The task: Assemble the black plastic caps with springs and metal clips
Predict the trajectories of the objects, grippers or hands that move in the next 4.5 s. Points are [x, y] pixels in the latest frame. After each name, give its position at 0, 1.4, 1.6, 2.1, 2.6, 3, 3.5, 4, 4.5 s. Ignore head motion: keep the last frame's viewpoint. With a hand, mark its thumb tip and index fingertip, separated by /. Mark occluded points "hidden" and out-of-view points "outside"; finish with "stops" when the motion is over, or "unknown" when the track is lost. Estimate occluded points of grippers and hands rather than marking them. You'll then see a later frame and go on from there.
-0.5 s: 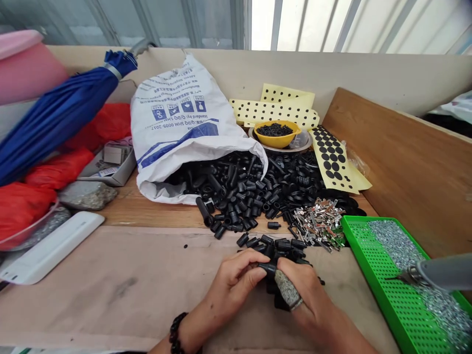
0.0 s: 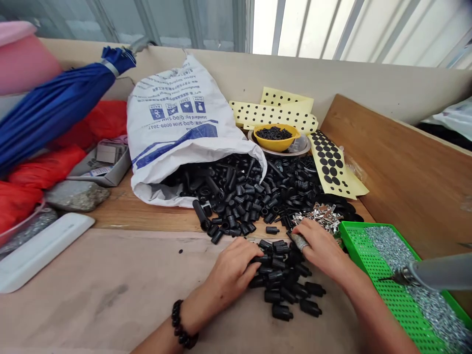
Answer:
black plastic cap: hidden hidden hidden hidden [256, 222] [267, 229] [270, 246] [276, 254] [276, 246]
left hand: [258, 261]/[265, 260] [280, 241]/[279, 236] [276, 244]/[279, 243] [248, 231]/[251, 234] [253, 224]/[255, 224] [266, 234]/[275, 229] [276, 251]/[283, 243] [276, 258]/[284, 251] [280, 249]/[289, 243]
right hand: [304, 237]/[295, 238] [303, 244]/[284, 235] [297, 246]/[287, 252] [302, 241]/[290, 239] [302, 240]/[287, 237] [293, 243]/[275, 237] [287, 253]/[274, 255] [284, 256]/[284, 271] [291, 251]/[283, 259]

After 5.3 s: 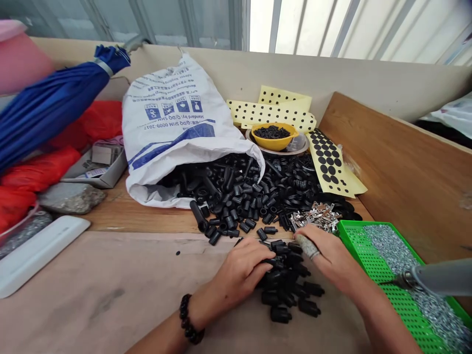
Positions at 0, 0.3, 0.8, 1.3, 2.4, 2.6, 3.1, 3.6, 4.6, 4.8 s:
black plastic cap: hidden hidden hidden [260, 217] [276, 241] [276, 241] [274, 244] [274, 246] stops
left hand: [270, 266]/[277, 261] [267, 262]/[272, 258] [261, 234]/[260, 240] [261, 220]/[270, 213] [283, 241]/[282, 237] [281, 244]/[283, 239] [276, 243]/[279, 240] [273, 248]/[281, 244] [273, 246]/[280, 239] [272, 243]/[279, 241]
right hand: [303, 242]/[296, 247] [307, 240]/[299, 235] [311, 235]/[301, 232] [304, 234]/[297, 231] [290, 249]/[276, 252] [285, 246]/[284, 261] [286, 254]/[277, 261] unknown

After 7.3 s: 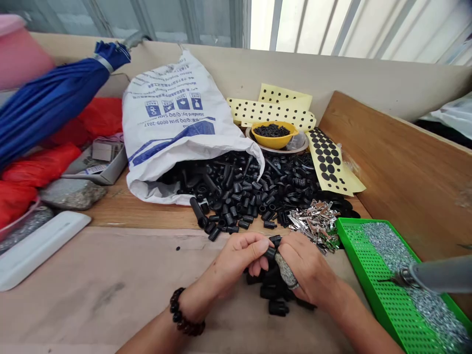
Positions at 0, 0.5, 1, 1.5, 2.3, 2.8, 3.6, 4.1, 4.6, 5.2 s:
black plastic cap: [271, 253] [272, 250] [271, 250] [258, 234] hidden hidden hidden hidden hidden hidden
black plastic cap: hidden hidden hidden hidden hidden hidden hidden hidden [268, 227] [277, 238]
small metal clip: hidden hidden hidden hidden hidden hidden hidden [292, 219] [279, 232] hidden
left hand: [271, 241]/[273, 251] [270, 242]/[273, 244] [269, 250]/[276, 247] [259, 238]/[260, 234] [246, 242]/[252, 246] [272, 214]/[280, 210] [227, 229]/[232, 233] [235, 223]/[241, 223] [270, 226]/[269, 220] [278, 235]/[280, 233]
right hand: [283, 264]/[278, 269] [283, 260]/[275, 266] [282, 259]/[275, 269] [285, 231]/[280, 240] [287, 220]/[281, 218] [293, 215]/[281, 211] [288, 216]/[279, 217] [304, 227]/[292, 225] [289, 240]/[278, 240] [290, 243]/[281, 249]

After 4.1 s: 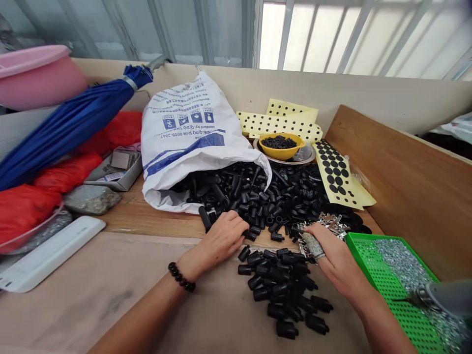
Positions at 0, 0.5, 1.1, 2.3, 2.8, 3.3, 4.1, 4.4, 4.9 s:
black plastic cap: hidden [277, 240] [286, 251] [276, 240] hidden hidden hidden hidden hidden
small metal clip: [301, 232] [288, 246] hidden hidden hidden hidden hidden hidden hidden
left hand: [243, 234]/[248, 234] [279, 239]/[277, 233] [287, 249]/[289, 246] [280, 245]/[286, 244] [263, 242]/[271, 242] [269, 230]/[273, 231] [254, 229]/[258, 232] [248, 237]/[249, 243] [269, 244]/[275, 239]
right hand: [314, 241]/[301, 238] [299, 255]/[287, 254] [300, 258]/[290, 264] [291, 243]/[284, 249] [288, 231]/[282, 232] [290, 225]/[285, 227] [294, 222]/[286, 226] [295, 231]/[286, 234] [296, 254]/[278, 247]

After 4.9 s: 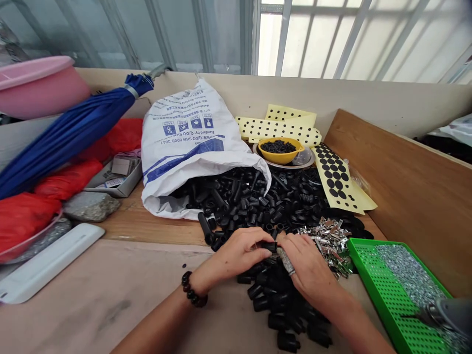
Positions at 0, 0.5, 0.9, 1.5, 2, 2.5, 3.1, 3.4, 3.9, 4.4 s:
black plastic cap: [268, 247] [277, 262] [280, 264] [280, 268] [283, 270] [283, 272] [262, 254] hidden hidden hidden
left hand: [269, 251]/[275, 246] [278, 266]/[286, 260] [280, 267]/[288, 261] [281, 269]/[291, 270] [285, 274]/[293, 272] [284, 273]/[291, 270] [262, 258]/[270, 254] [259, 252]/[265, 253] [232, 248]/[235, 244] [233, 231]/[235, 232]
right hand: [296, 261]/[278, 254] [292, 271]/[289, 282] [292, 271]/[289, 283] [295, 278]/[294, 292] [300, 282]/[295, 292] [296, 280]/[293, 292] [302, 241]/[293, 236] [300, 240]/[292, 236] [305, 235]/[297, 233] [305, 242]/[296, 239]

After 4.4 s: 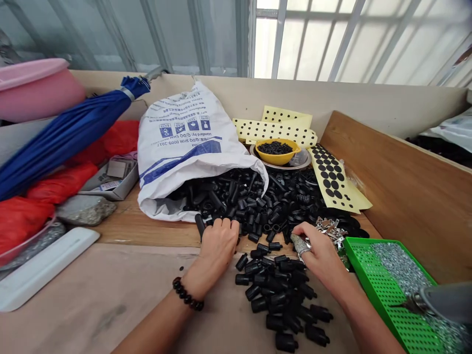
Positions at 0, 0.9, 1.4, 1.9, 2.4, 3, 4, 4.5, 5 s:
black plastic cap: hidden hidden hidden [252, 237] [276, 259] [278, 267] [265, 248] [261, 259] [269, 285]
left hand: [230, 232]/[232, 233] [241, 248]/[239, 243] [247, 246]/[247, 249] [251, 243]/[253, 243] [277, 268]/[277, 260] [280, 272]/[289, 269] [267, 256]/[274, 253] [262, 262]/[271, 256] [269, 287]/[278, 282]
right hand: [302, 242]/[293, 239] [295, 253]/[279, 242] [298, 253]/[283, 243] [302, 255]/[285, 243] [294, 264]/[279, 260] [296, 275]/[290, 282] [292, 254]/[285, 259] [285, 262]/[273, 265] [286, 301]/[274, 302]

